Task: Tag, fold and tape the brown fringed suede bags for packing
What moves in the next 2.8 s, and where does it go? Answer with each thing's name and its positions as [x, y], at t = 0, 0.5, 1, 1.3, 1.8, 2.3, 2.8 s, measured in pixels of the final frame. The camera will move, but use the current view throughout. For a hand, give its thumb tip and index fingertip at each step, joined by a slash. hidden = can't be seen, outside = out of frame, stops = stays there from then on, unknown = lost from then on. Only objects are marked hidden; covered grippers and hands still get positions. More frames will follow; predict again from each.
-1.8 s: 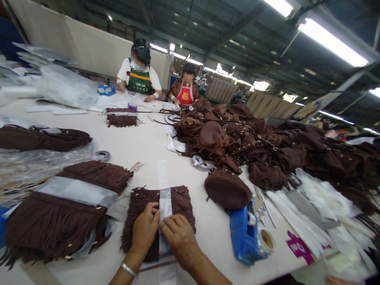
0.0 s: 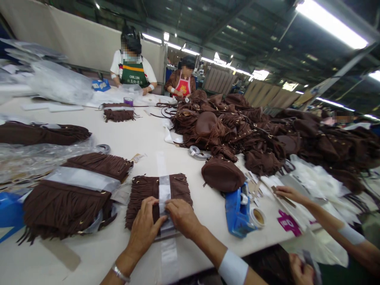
left hand: [163, 214]/[158, 202] [158, 199]/[158, 195] [157, 196]/[158, 200] [158, 194]/[157, 201] [156, 195]/[157, 196] [157, 193]/[157, 196] [157, 191]/[157, 194]

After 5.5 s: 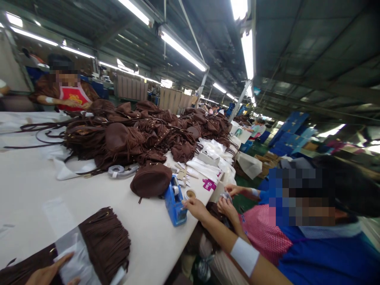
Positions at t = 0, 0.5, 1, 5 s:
piece of clear tape: [183, 203] [184, 207] [179, 240] hidden
right hand: [183, 200]/[186, 207] [183, 206]/[186, 210] [169, 231]/[177, 235] unknown

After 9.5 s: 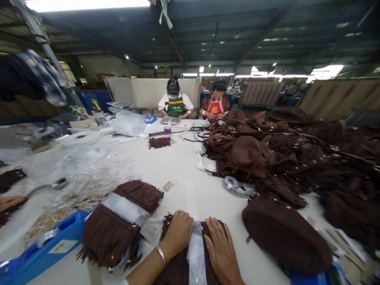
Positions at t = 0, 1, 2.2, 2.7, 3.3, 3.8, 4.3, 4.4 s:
brown fringed suede bag: [195, 253] [182, 231] [194, 253] outside outside outside stops
translucent plastic wrapping strip: [197, 253] [194, 224] [207, 250] outside outside outside stops
right hand: [206, 239]/[206, 221] [190, 231]/[190, 218] [194, 244]/[194, 232] [187, 237]/[190, 219] [190, 238]/[193, 219] [227, 267]/[223, 257] [223, 271]/[218, 263] [223, 265]/[218, 257]

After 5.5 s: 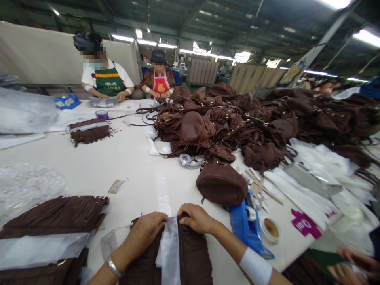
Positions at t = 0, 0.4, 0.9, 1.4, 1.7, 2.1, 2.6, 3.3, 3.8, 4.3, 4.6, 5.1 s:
brown fringed suede bag: [168, 253] [168, 251] [168, 251] [165, 267] [163, 275] [162, 276] [163, 282] [164, 282] [164, 279] outside [162, 281] [162, 273]
translucent plastic wrapping strip: [170, 252] [170, 250] [169, 251] [169, 267] [170, 275] [168, 277] [167, 284] [168, 284] [167, 281] outside [168, 279] [169, 271]
left hand: [164, 223]/[169, 222] [163, 222]/[168, 223] [160, 223]/[165, 220] [159, 271]/[157, 259] [161, 271]/[162, 262] outside/[157, 277] outside outside outside outside [160, 270]/[156, 246] [162, 262]/[163, 250]
right hand: [182, 221]/[179, 219] [182, 221]/[179, 218] [182, 220]/[178, 217] [183, 231]/[179, 230] [180, 262]/[176, 250] outside/[171, 275] outside outside outside outside/[182, 279] [175, 238]/[166, 227] [167, 230]/[165, 217]

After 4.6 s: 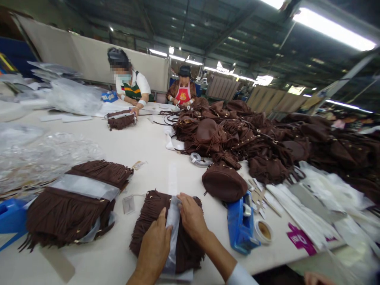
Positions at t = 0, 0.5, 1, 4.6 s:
brown fringed suede bag: [169, 232] [168, 228] [169, 223] [85, 197]
translucent plastic wrapping strip: [173, 232] [174, 229] [175, 224] [81, 181]
left hand: [168, 224]/[166, 210] [169, 221]/[170, 216] [169, 222]/[173, 203] [29, 185]/[36, 176]
right hand: [182, 207]/[176, 197] [176, 200]/[176, 192] [174, 200]/[174, 191] [100, 169]/[109, 167]

